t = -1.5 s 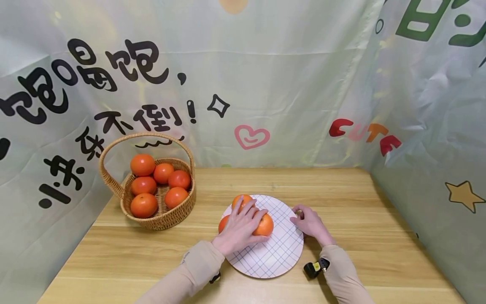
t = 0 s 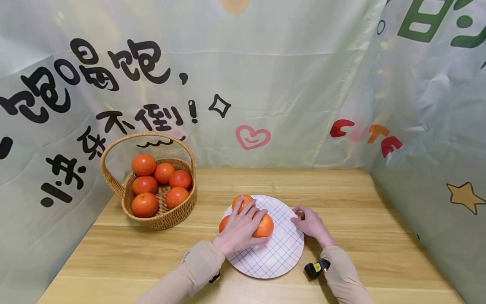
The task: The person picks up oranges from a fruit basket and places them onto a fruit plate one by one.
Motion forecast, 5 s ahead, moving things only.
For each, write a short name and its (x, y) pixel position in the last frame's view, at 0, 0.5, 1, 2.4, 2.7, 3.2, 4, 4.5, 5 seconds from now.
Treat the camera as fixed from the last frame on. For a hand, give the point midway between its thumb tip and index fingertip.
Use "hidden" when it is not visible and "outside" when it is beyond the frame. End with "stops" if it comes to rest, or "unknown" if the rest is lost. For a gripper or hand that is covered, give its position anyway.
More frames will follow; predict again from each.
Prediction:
orange: (178, 198) (178, 198) (178, 198) (177, 197) (177, 197) (178, 196) (179, 189) (179, 187) (187, 189)
left hand: (272, 227) (273, 225) (243, 197) (185, 187) (185, 188) (184, 187) (183, 186) (185, 183) (193, 185)

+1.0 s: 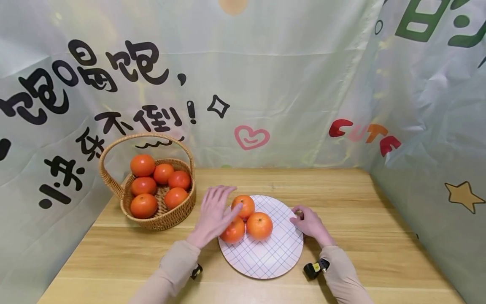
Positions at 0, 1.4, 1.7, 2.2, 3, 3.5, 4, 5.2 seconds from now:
orange: (176, 198) (176, 197) (176, 198) (177, 196) (178, 190) (178, 188) (186, 190) (215, 196)
left hand: (242, 197) (184, 187) (184, 189) (183, 188) (182, 186) (183, 183) (192, 185) (223, 193)

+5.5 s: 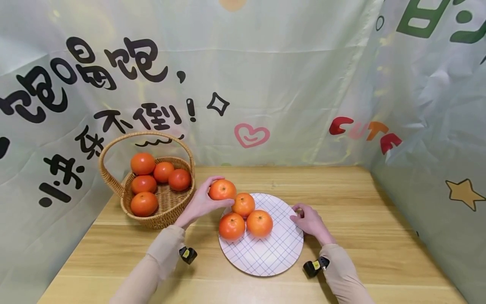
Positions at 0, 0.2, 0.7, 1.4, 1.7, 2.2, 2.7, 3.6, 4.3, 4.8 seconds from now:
orange: (222, 192) (227, 189) (240, 184) (257, 181) (260, 184) (267, 189) (269, 195) (269, 200) stops
left hand: (232, 190) (237, 188) (249, 181) (264, 178) (270, 181) (276, 187) (278, 193) (278, 198) stops

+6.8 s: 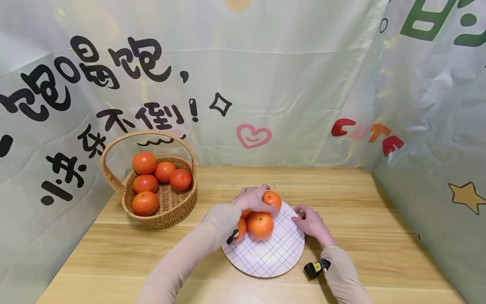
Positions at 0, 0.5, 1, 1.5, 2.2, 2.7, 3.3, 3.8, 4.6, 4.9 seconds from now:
left hand: (279, 201) (280, 201) (275, 198) (256, 194) (183, 183) (164, 191) (159, 195) (159, 197) (157, 201) (160, 201)

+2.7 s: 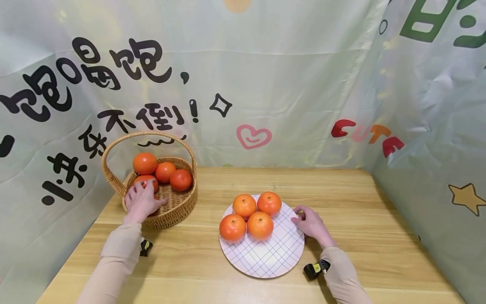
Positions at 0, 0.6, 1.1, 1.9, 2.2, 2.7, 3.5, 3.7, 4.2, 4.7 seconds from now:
orange: (145, 204) (145, 204) (146, 204) (147, 203) (148, 202) (154, 199) (159, 194) (161, 193) (169, 191) (178, 194)
left hand: (164, 192) (159, 195) (159, 197) (157, 201) (160, 201) (165, 197) (167, 191) (169, 191) (176, 189) (186, 190)

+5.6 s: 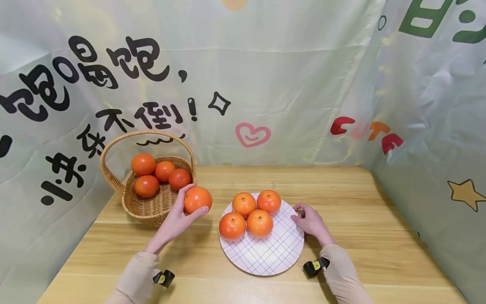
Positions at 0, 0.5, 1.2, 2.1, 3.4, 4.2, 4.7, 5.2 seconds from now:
orange: (197, 201) (208, 206) (225, 216) (240, 229) (249, 243) (250, 248) stops
left hand: (204, 197) (216, 204) (235, 215) (250, 232) (257, 245) (258, 251) stops

